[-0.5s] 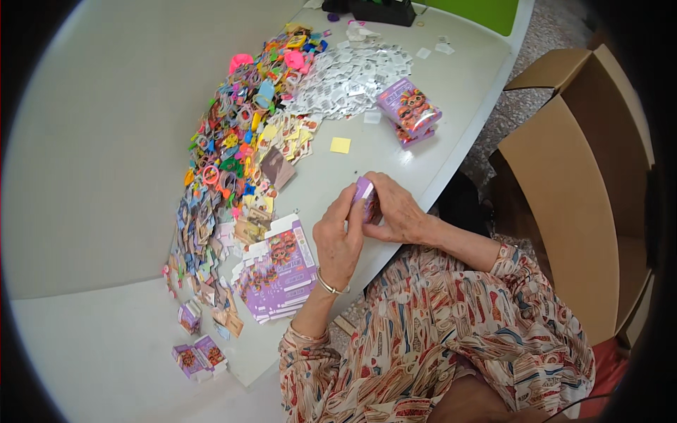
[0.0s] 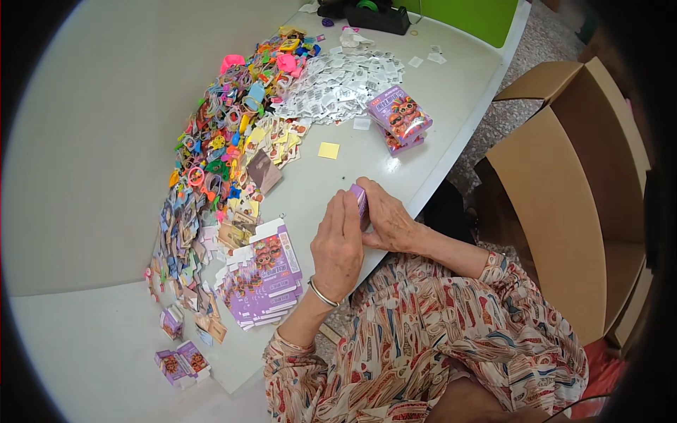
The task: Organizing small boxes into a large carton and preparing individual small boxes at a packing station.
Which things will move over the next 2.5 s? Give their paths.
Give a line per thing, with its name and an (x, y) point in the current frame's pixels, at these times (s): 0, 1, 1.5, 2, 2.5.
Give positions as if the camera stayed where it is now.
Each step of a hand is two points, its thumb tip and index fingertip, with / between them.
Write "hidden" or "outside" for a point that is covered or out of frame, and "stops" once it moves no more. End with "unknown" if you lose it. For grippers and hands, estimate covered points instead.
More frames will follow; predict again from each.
small purple printed box: (359, 204) (367, 184) (395, 101) (403, 84) (402, 88)
left hand: (352, 225)/(349, 192) (355, 208)/(342, 183) (397, 125)/(392, 117) (334, 124)/(307, 110) (275, 233)/(254, 199)
right hand: (355, 229)/(358, 181) (363, 221)/(373, 157) (389, 113)/(409, 85) (396, 88)/(425, 51) (356, 225)/(354, 186)

